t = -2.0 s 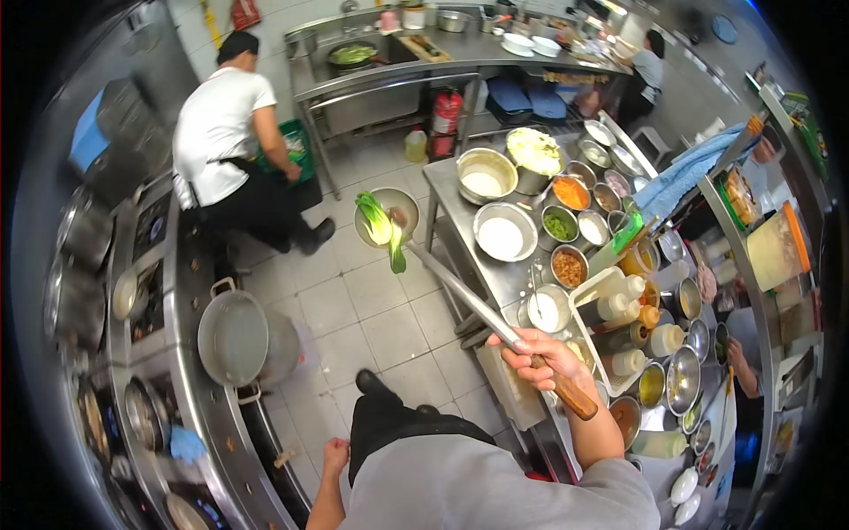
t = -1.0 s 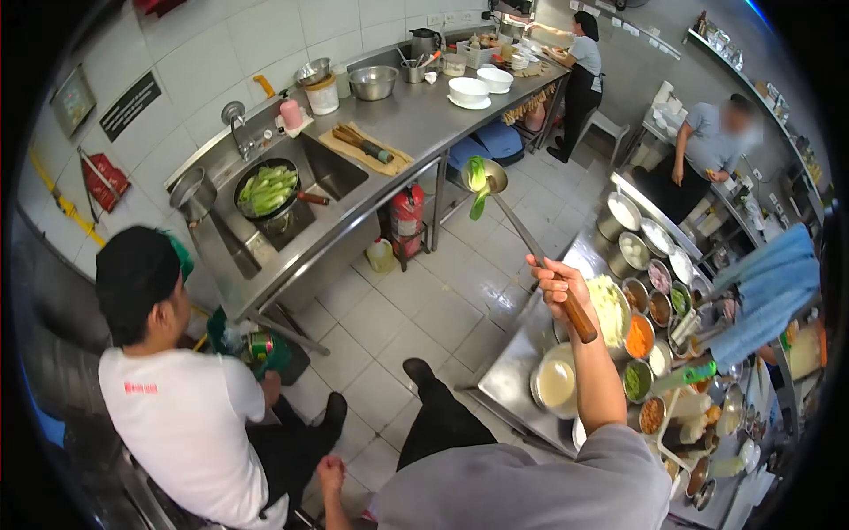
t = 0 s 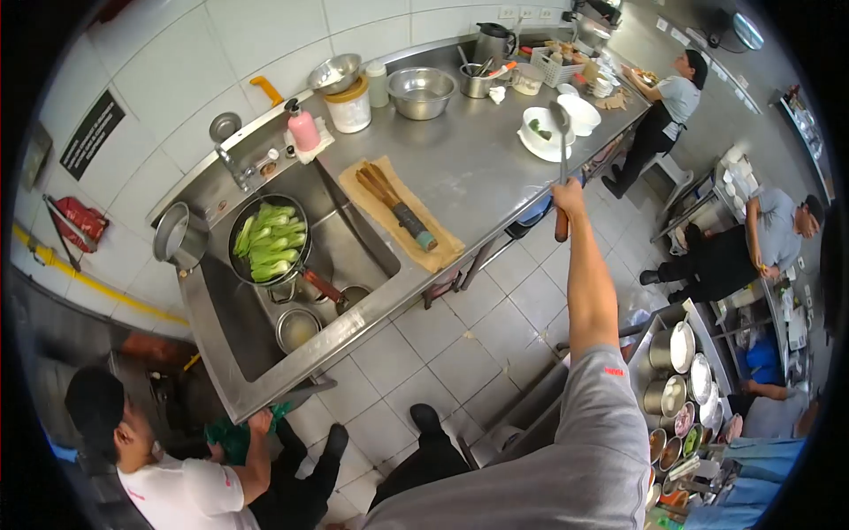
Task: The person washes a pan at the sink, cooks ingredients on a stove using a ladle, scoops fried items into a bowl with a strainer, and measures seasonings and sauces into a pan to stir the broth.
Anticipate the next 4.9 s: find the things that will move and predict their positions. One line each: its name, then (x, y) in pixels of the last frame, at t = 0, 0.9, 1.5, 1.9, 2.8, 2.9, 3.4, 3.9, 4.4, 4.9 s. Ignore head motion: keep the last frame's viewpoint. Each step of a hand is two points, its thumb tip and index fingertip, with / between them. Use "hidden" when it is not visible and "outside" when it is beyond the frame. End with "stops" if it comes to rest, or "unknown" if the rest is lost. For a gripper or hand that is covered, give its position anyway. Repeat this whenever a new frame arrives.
steel ladle with wooden handle: (564, 166) (380, 511) outside outside outside stops
left hand: (334, 524)/(339, 523) outside outside outside outside outside outside outside outside outside
right hand: (556, 179)/(560, 180) (397, 505)/(397, 503) outside outside outside outside unknown

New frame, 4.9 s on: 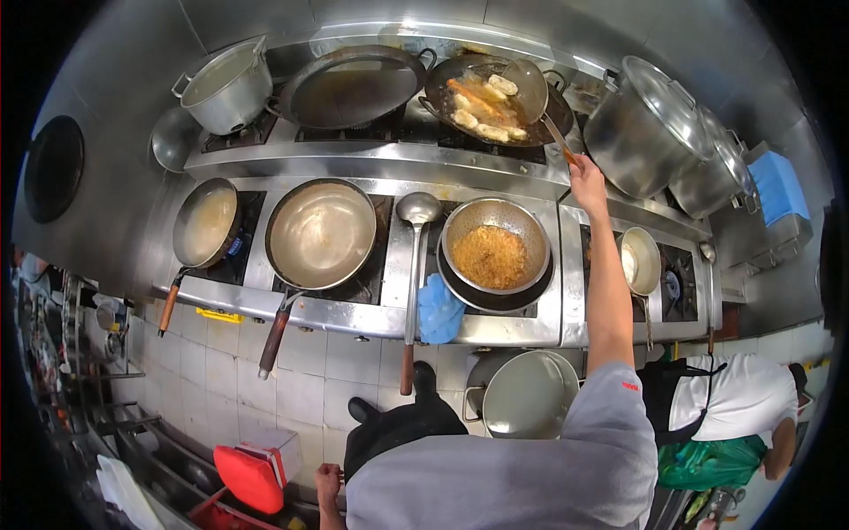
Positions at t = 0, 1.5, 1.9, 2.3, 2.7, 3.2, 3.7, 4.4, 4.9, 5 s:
mesh strainer with wooden handle: (535, 106) (501, 122) stops
left hand: (336, 463)/(337, 465) outside outside (370, 529)/(372, 529) (353, 526)/(355, 528) outside outside outside unknown
right hand: (574, 163)/(575, 152) (471, 350)/(482, 345) (471, 350)/(483, 342) (472, 351)/(479, 344) (479, 346)/(485, 340) (396, 419)/(397, 419) (338, 443)/(338, 439) (365, 448)/(365, 439) unknown

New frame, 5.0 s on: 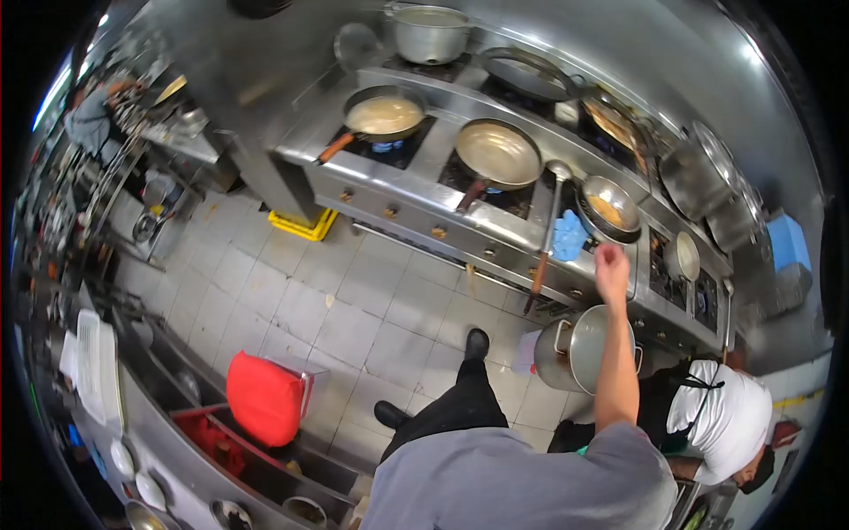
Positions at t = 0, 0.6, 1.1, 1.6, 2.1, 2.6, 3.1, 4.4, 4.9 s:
mesh strainer with wooden handle: (626, 132) (627, 125) (649, 139) (626, 133) (626, 133) (641, 141) (661, 127) (657, 113) (663, 138)
perforated steel colander bowl: (226, 518) (223, 313) (367, 206) (444, 146) (537, 100) (577, 84) (606, 88) (600, 96) (594, 91)
batch of fried spring rolls and fritters: (612, 123) (612, 123) (612, 123) (605, 114) (611, 112) (627, 120) (649, 103) (578, 92) (559, 89)

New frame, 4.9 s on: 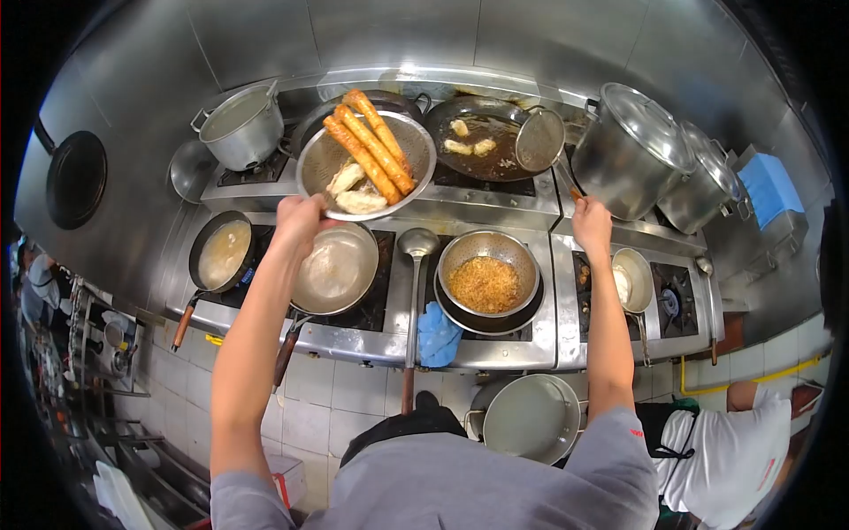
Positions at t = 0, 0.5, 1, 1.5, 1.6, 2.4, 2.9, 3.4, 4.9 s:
mesh strainer with wooden handle: (545, 148) (483, 150) (490, 149) (519, 144) (523, 146) (522, 188) (552, 217) (506, 292) hidden
perforated steel colander bowl: (366, 163) (329, 230) (352, 216) (398, 184) (406, 182) (444, 202) (435, 243) (283, 388) outside
batch of fried spring rolls and fritters: (367, 150) (324, 216) (345, 206) (390, 174) (399, 171) (433, 194) (417, 228) (274, 354) outside
left hand: (324, 198)/(328, 198) (285, 278)/(292, 272) (309, 262)/(315, 255) (365, 209)/(367, 209) (376, 204)/(375, 206) (414, 222)/(415, 223) (405, 275)/(402, 272) (259, 430)/(264, 420) outside
right hand: (582, 196)/(583, 200) (516, 180)/(515, 188) (533, 187)/(528, 193) (565, 194)/(560, 200) (566, 196)/(561, 202) (617, 281)/(606, 279) (620, 336)/(611, 330) (545, 382)/(549, 359) (508, 369)/(521, 350)

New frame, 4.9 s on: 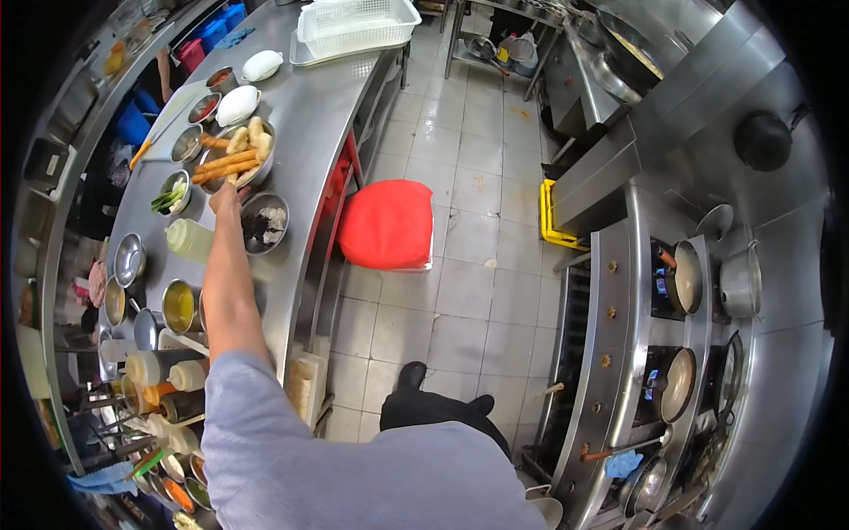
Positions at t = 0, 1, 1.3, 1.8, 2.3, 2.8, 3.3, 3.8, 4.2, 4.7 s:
mesh strainer with wooden handle: hidden (696, 518) (703, 504) (708, 466) (716, 462) (705, 505) (707, 467) (712, 463) (718, 477) (738, 484)
left hand: (231, 175)/(228, 180) (393, 239)/(385, 232) (443, 329)/(441, 323) (461, 389)/(453, 380) (469, 351)/(466, 346) (474, 383)/(472, 379) (473, 392)/(471, 389) (498, 394)/(494, 391) (497, 403)/(494, 399) (484, 379)/(480, 376)
right hand: (634, 520)/(639, 522) (671, 526)/(672, 526) (682, 515)/(685, 516) (690, 490)/(690, 488) (692, 489)/(693, 486) (684, 517)/(686, 517) (689, 489)/(690, 487) (690, 487)/(690, 484) (692, 501)/(693, 499) (708, 500)/(709, 498)

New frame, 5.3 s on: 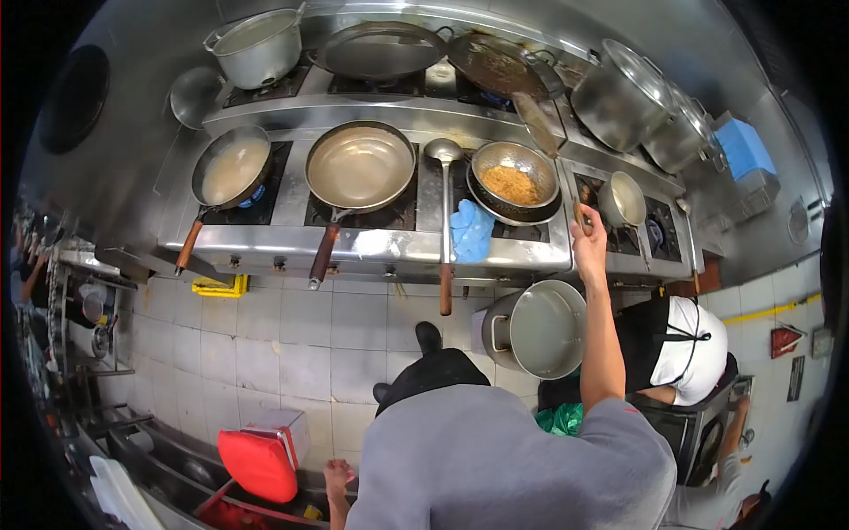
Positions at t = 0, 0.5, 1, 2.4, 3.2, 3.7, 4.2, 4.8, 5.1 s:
mesh strainer with wooden handle: (547, 140) (535, 175) (580, 94) (501, 71) (539, 74) (500, 66) (520, 59) (535, 77) (509, 76)
left hand: (339, 457)/(340, 456) (315, 418)/(314, 419) (333, 425)/(334, 427) (352, 435)/(351, 438) (363, 440)/(363, 444) (368, 439)/(367, 442) (357, 433)/(358, 436) (365, 436)/(366, 440) (367, 435)/(369, 439)
right hand: (573, 221)/(578, 206) (561, 264)/(564, 236) (595, 180)/(600, 162) (534, 108)/(531, 102) (560, 103)/(559, 100) (527, 100)/(526, 93) (552, 108)/(550, 100) (565, 109)/(562, 102) (549, 108)/(546, 100)

